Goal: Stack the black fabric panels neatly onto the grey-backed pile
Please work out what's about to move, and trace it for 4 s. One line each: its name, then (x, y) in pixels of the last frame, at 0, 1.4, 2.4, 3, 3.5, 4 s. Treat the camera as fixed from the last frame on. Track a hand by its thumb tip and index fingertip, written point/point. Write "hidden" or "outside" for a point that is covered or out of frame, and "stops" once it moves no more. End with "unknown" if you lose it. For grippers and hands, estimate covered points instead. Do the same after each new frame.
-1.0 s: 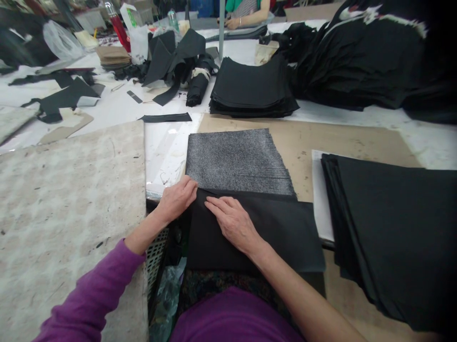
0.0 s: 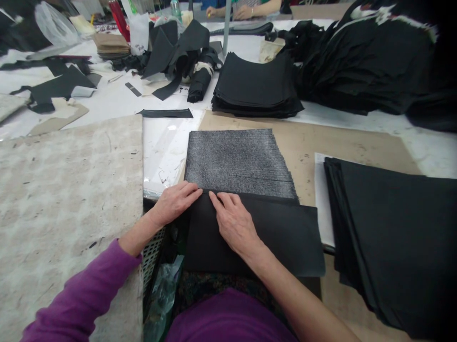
black fabric panel: (253, 235) (255, 215) (281, 225) (302, 274) (436, 253) (400, 251)
right hand: (221, 209)/(210, 192) (256, 213)/(266, 207) (272, 249)/(260, 228) (343, 269)/(314, 247) outside outside

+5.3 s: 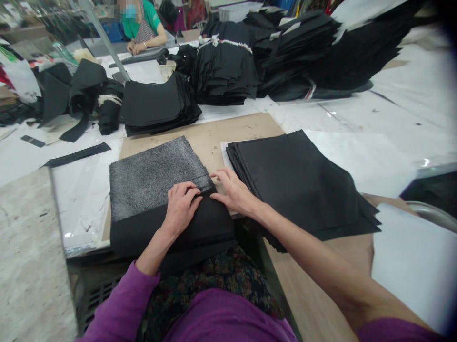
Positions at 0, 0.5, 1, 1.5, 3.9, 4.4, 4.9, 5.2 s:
black fabric panel: (175, 228) (197, 222) (205, 214) (205, 218) (205, 211) (204, 206) (191, 212) (176, 223)
left hand: (199, 197)/(201, 193) (200, 195)/(201, 193) (198, 204)/(200, 201) (198, 208)/(199, 202) unknown
right hand: (213, 194)/(208, 178) (209, 197)/(207, 188) (208, 205)/(207, 189) (208, 210)/(207, 183) (206, 217)/(200, 194) (211, 198)/(207, 197) stops

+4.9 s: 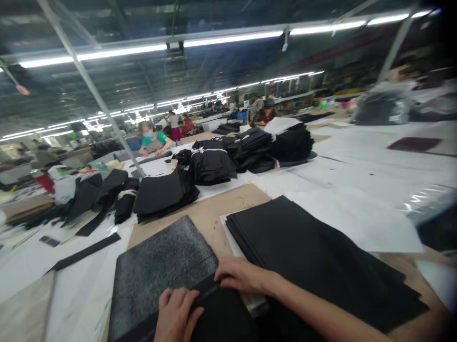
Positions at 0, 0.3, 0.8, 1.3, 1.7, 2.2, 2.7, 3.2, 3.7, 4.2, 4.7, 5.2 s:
black fabric panel: (200, 318) outside outside outside outside outside outside outside outside outside outside outside
right hand: (221, 288)/(215, 286) (219, 289)/(214, 288) (222, 288)/(217, 293) (229, 291)/(223, 292) (222, 295)/(212, 286) (219, 319)/(201, 301) (217, 314)/(199, 302) outside/(178, 319) outside/(167, 328) outside outside outside

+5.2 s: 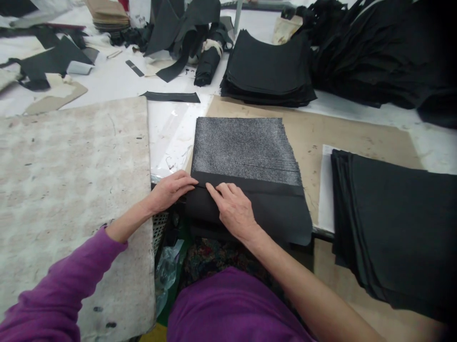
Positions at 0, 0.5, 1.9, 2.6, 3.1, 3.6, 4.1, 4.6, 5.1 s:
black fabric panel: (248, 209) (248, 210) (241, 215) (370, 212) (362, 230) (379, 229) (374, 229) (420, 246) (429, 240)
black fabric panel: hidden hidden hidden (296, 217) (296, 217) (296, 217) (296, 217) (296, 217) (278, 210)
left hand: (193, 188)/(199, 183) (184, 193)/(196, 188) (217, 202)/(210, 196) (231, 185)/(225, 173) (280, 200)/(274, 182) (404, 263)/(422, 251) (394, 257)/(417, 251) (424, 276)/(446, 253) (285, 190)/(285, 185)
right hand: (219, 198)/(208, 185) (216, 200)/(203, 187) (258, 206)/(263, 194) outside outside outside outside outside (319, 203)/(309, 190)

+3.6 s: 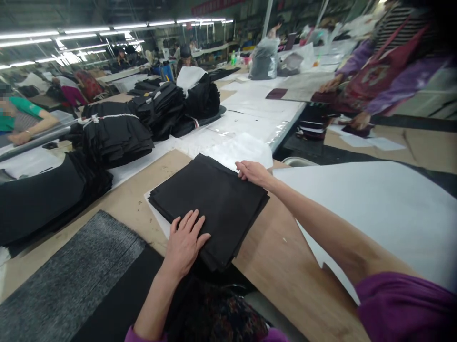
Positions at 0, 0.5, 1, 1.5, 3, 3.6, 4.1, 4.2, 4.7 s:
black fabric panel: (211, 204) (208, 208) (218, 201) (220, 194) stops
black fabric panel: (129, 304) (129, 304) (129, 304) (105, 339) outside outside outside outside (106, 340)
left hand: (207, 234)/(206, 217) (206, 234)/(207, 217) (210, 237)/(203, 214) (117, 289)/(117, 281) outside outside outside/(33, 341) (95, 308)/(94, 291) (125, 281)/(126, 274)
right hand: (237, 165)/(239, 173) (244, 172)/(244, 178) (245, 178)/(248, 174) (139, 270)/(126, 270) (132, 269)/(133, 268) (145, 260)/(147, 260) (146, 261)/(147, 261) (145, 262)/(147, 262) (139, 259)/(138, 258)

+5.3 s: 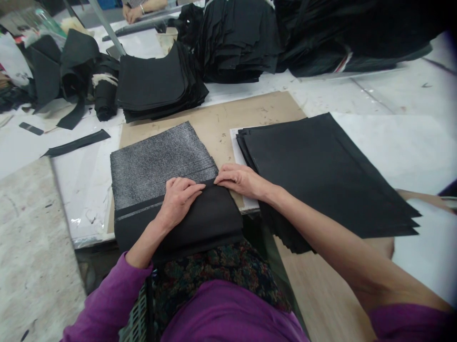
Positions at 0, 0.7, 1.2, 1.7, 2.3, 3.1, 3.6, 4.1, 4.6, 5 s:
black fabric panel: (182, 220) (179, 221) (178, 225) (178, 225) (172, 227) stops
left hand: (199, 191)/(205, 187) (198, 195)/(207, 191) (184, 200)/(190, 194) (169, 209)/(181, 200) (170, 209)/(177, 201) (136, 222)/(147, 213) (119, 225)/(129, 217) (117, 232)/(128, 220) (106, 231)/(117, 222) (102, 239)/(113, 228)
right hand: (219, 183)/(215, 186) (233, 184)/(227, 187) (214, 201)/(202, 188) (207, 203)/(188, 194) (192, 207)/(183, 193) (167, 215)/(158, 205) (152, 223)/(138, 212) (140, 225)/(132, 215) (134, 229)/(120, 220) (133, 230)/(120, 222)

